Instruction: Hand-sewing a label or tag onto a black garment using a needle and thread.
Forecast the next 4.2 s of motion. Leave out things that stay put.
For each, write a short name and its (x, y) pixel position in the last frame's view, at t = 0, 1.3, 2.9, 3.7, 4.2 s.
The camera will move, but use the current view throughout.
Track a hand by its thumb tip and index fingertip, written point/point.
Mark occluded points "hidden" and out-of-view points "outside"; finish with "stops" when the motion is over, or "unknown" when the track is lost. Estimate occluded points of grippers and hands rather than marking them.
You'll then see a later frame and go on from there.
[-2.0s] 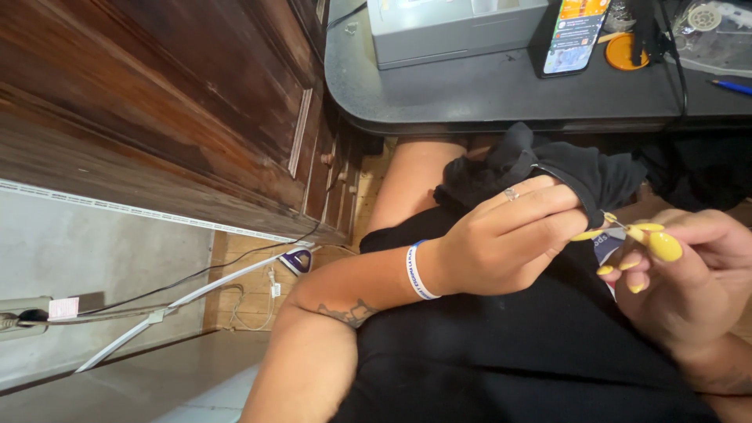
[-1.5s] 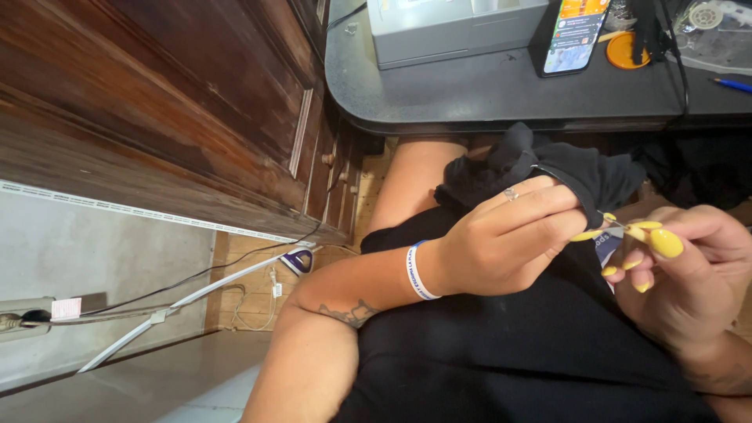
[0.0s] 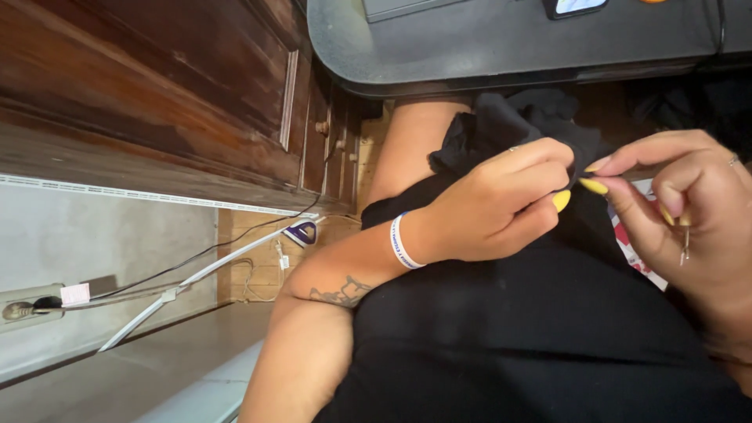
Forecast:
black garment with straps: (535, 127) (578, 168) (554, 132) (550, 110) (561, 121)
left hand: (554, 189)/(542, 204) (608, 123)/(629, 110) (558, 169)/(553, 174) (569, 173)/(532, 183) (599, 161)/(565, 180)
right hand: (603, 174)/(674, 214) (655, 125)/(707, 129) (648, 134)/(652, 131) unknown

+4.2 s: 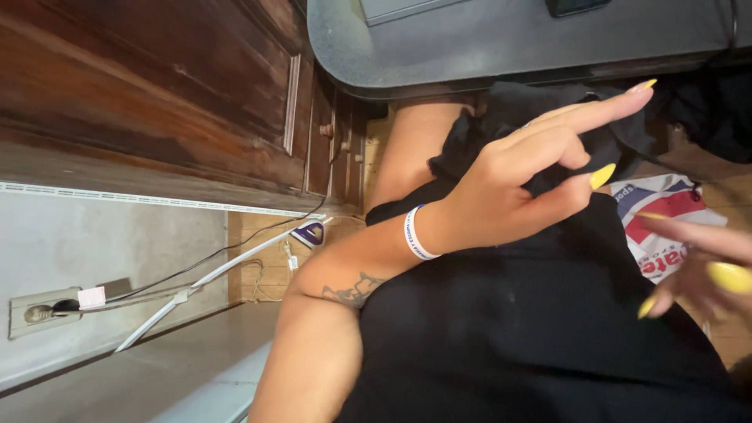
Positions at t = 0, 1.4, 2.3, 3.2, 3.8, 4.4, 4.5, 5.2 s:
black garment with straps: (552, 129) (585, 157) (619, 74) (623, 128) (562, 175) (555, 180) (564, 192) (583, 193)
seam ripper with tan handle: hidden hidden (599, 278) outside (645, 120) (708, 143) (720, 174) (723, 163)
left hand: (592, 170)/(558, 189) (647, 80)/(640, 95) (579, 11)/(574, 17) (594, 135)/(599, 130) (584, 142)/(589, 134) (603, 195)/(591, 180) (595, 166)/(571, 169) (606, 162)/(595, 167)
right hand: (727, 279)/(645, 220) (747, 34)/(721, 32) (579, 268)/(527, 213) (693, 75)/(686, 82) (588, 116)/(580, 123) (627, 147)/(622, 154) (631, 157)/(635, 154) (704, 171)/(690, 178)

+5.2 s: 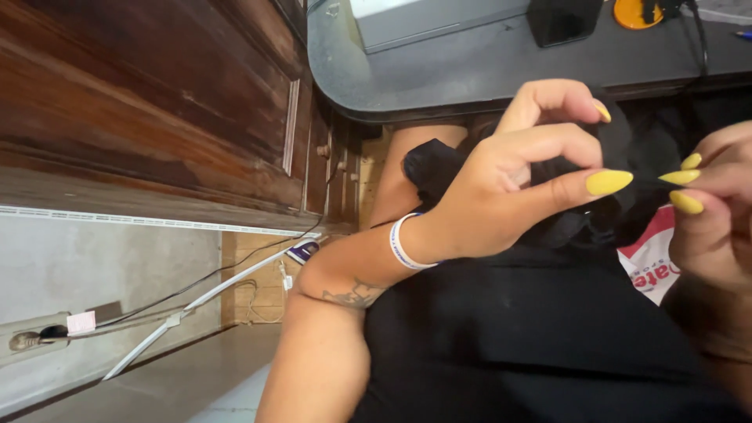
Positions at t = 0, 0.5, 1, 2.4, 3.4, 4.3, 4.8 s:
black garment with straps: (582, 211) (581, 217) (587, 194) (575, 152) (574, 145) (573, 141) (597, 164)
seam ripper with tan handle: (708, 185) (710, 177) hidden (683, 236) (678, 230) (654, 213) (672, 232)
left hand: (604, 184)/(594, 189) (603, 183)/(614, 199) (609, 190)/(616, 195) (615, 207)/(637, 204) (616, 210)/(641, 200) (625, 214)/(646, 206) (606, 193)/(611, 197)
right hand: (690, 192)/(678, 197) (646, 173)/(632, 164) (710, 217)/(707, 224) (666, 263)/(695, 241) (649, 251)/(697, 252) (648, 233)/(666, 234) (677, 237)/(686, 251)

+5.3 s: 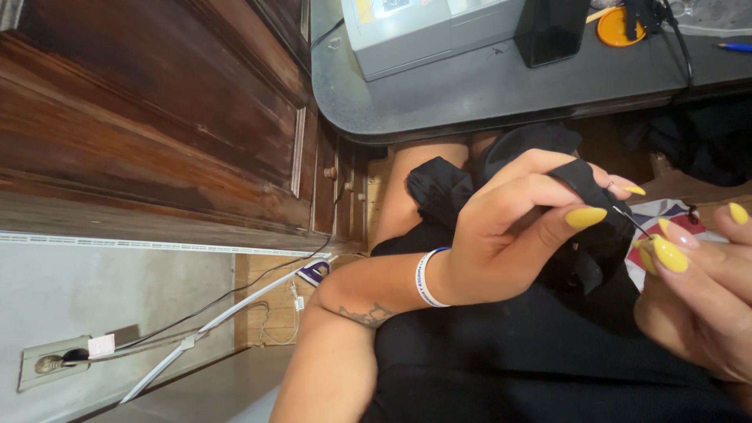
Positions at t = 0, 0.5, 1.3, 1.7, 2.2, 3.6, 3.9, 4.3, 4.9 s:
seam ripper with tan handle: (652, 241) (647, 236) (648, 237) (661, 252) (646, 244) (644, 235) (672, 237) (652, 248) (644, 238)
left hand: (578, 210)/(583, 213) (581, 207)/(588, 212) (590, 220)/(592, 219) (580, 213)/(578, 215) (580, 220)/(585, 219) (590, 224)/(593, 220) (580, 213)/(587, 214) (579, 219)/(577, 216) (589, 223)/(589, 221)
right hand: (657, 263)/(669, 259) (642, 254)/(661, 261) (639, 253)/(663, 257) (639, 275)/(678, 276) (639, 254)/(661, 268) (632, 261)/(664, 260) (668, 254)/(687, 255) (644, 265)/(672, 272) (636, 254)/(663, 262)

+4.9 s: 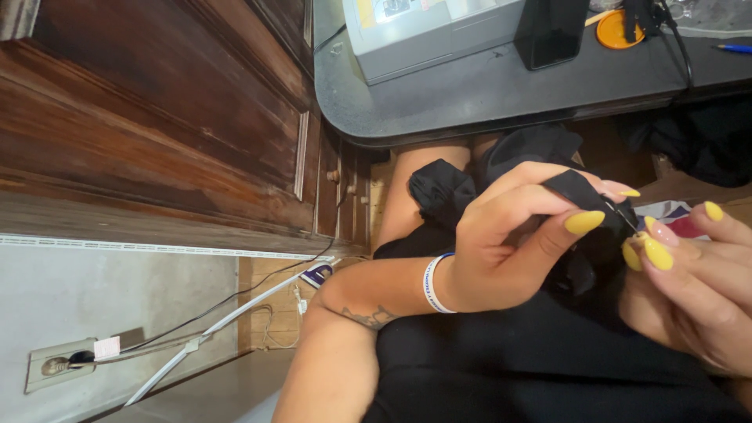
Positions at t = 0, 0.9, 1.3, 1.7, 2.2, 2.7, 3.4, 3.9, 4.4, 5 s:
black garment with straps: (570, 186) (571, 216) (566, 195) (564, 208) (572, 207) (580, 208) (564, 200) (559, 210) (560, 212) (569, 198)
seam ripper with tan handle: (640, 237) (705, 183) (692, 179) (678, 174) hidden hidden hidden (730, 264) (710, 260) (724, 249)
left hand: (582, 221)/(583, 219) (548, 181)/(537, 197) (581, 198)/(577, 197) (611, 219)/(593, 211) (618, 227)/(599, 218) (605, 222)/(604, 226) (621, 217)/(607, 188) (613, 224)/(601, 193) (616, 231)/(604, 195) (611, 224)/(609, 197)
right hand: (633, 254)/(659, 261) (644, 189)/(650, 192) (672, 161)/(666, 176) (641, 184)/(646, 198) (687, 183)/(688, 190) (686, 168)/(680, 155) outside/(751, 234) (749, 277)/(734, 271) (710, 254)/(717, 265) (711, 273)/(735, 257)

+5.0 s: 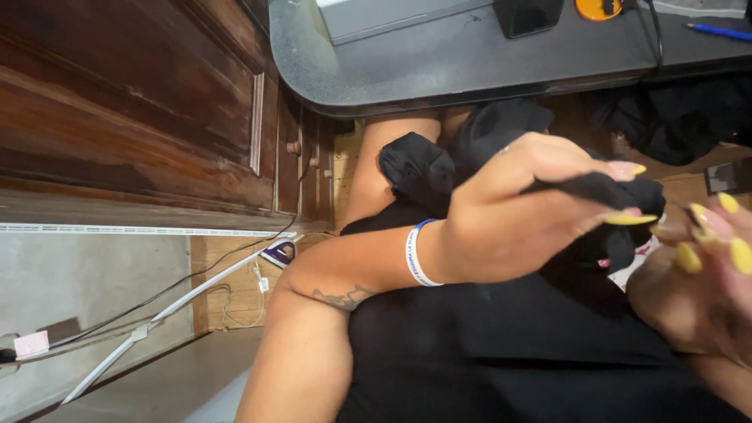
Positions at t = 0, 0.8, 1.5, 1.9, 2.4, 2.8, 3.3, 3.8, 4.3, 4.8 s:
black garment with straps: (570, 182) (563, 186) (565, 187) (571, 175) (571, 167) (570, 168) (569, 175) (569, 162) (568, 155) (572, 160)
seam ripper with tan handle: (700, 233) (671, 222) (666, 225) (683, 219) (661, 222) (661, 220) (655, 213) (676, 227) (648, 216) (667, 199)
left hand: (612, 211)/(616, 182) (616, 211)/(609, 189) (610, 210)/(615, 186) (594, 205)/(604, 194) (596, 201)/(600, 189) (595, 200)/(600, 187) (605, 211)/(611, 193) (593, 198)/(595, 186) (587, 188)/(595, 179) (595, 200)/(603, 190)
right hand: (685, 256)/(712, 241) (642, 262)/(690, 246) (637, 269)/(682, 247) (659, 229)/(703, 209) (654, 245)/(672, 244) (633, 271)/(681, 242) (636, 240)/(668, 232) (678, 243)/(688, 217) (635, 237)/(665, 236) (644, 224)/(680, 219)

